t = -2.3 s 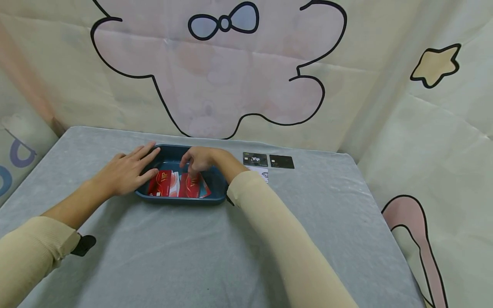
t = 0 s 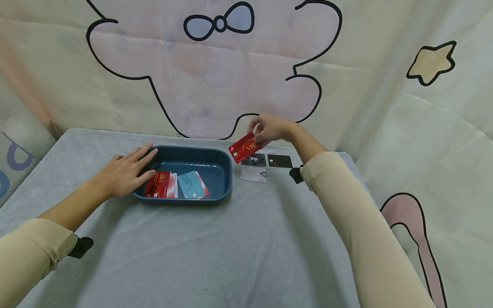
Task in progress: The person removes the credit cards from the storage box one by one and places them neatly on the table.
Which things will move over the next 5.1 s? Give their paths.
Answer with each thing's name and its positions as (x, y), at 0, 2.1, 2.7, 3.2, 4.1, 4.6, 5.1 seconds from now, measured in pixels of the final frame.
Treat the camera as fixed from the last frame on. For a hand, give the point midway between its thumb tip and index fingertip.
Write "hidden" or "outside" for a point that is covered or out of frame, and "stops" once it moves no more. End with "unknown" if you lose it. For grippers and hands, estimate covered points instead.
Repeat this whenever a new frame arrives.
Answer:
red VIP card: (245, 148) (284, 176) stops
right hand: (252, 138) (297, 173) (296, 172) (292, 165) (236, 148) (212, 151) (197, 161)

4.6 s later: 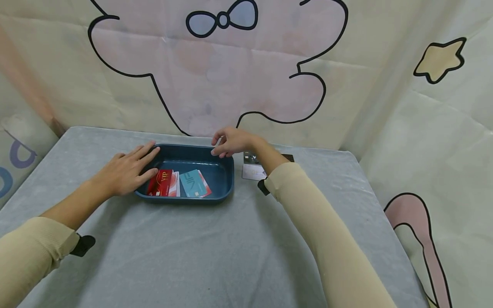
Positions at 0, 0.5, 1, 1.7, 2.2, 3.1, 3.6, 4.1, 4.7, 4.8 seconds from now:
light blue VIP card: (193, 184) (193, 184) (193, 184) (194, 186) (195, 186) (201, 184) (203, 184) (205, 181) (217, 169) (221, 166)
right hand: (215, 150) (199, 160) (191, 169) (190, 174) (193, 175) (201, 174) (205, 173) (207, 167) (224, 157) (228, 155)

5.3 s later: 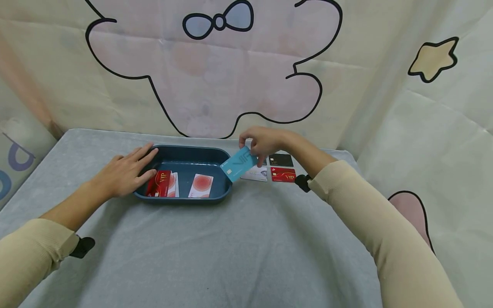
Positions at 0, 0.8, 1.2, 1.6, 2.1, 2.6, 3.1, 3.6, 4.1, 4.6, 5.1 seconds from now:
light blue VIP card: (239, 164) (256, 182) (257, 186) (255, 189) (254, 189) (243, 188) stops
right hand: (248, 153) (268, 176) (270, 182) (270, 187) (268, 187) (264, 175) (236, 154) (224, 154) (211, 163) (207, 169) (201, 174)

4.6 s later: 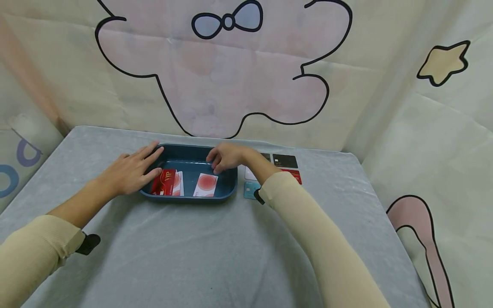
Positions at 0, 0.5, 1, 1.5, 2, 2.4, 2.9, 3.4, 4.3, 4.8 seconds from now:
white card with red circle: (206, 185) (206, 185) (205, 186) (205, 186) (204, 187) (205, 185) (207, 184) (211, 183) (234, 170) (259, 171)
right hand: (213, 168) (206, 173) (205, 176) (203, 177) (202, 177) (202, 174) (208, 173) (213, 174) (242, 160) (271, 165)

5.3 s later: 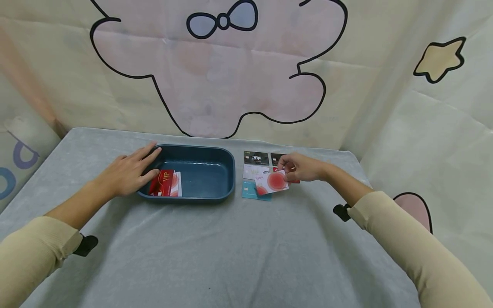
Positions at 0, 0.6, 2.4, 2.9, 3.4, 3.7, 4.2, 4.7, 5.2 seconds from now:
white card with red circle: (272, 182) (288, 192) (280, 192) stops
right hand: (285, 177) (300, 187) (269, 153) (238, 153) (213, 156) (204, 157) (186, 166) (178, 171) (174, 172)

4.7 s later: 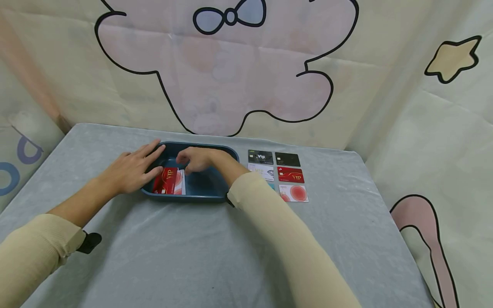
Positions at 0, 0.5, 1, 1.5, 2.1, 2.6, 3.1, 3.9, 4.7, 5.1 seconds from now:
red VIP card: (168, 181) (168, 180) (168, 181) (171, 183) (172, 181) (174, 180) (180, 181) (213, 163) (253, 166) (262, 175)
right hand: (182, 169) (178, 170) (174, 172) (176, 174) (176, 170) (179, 170) (186, 174) (224, 156) (265, 162) (274, 171)

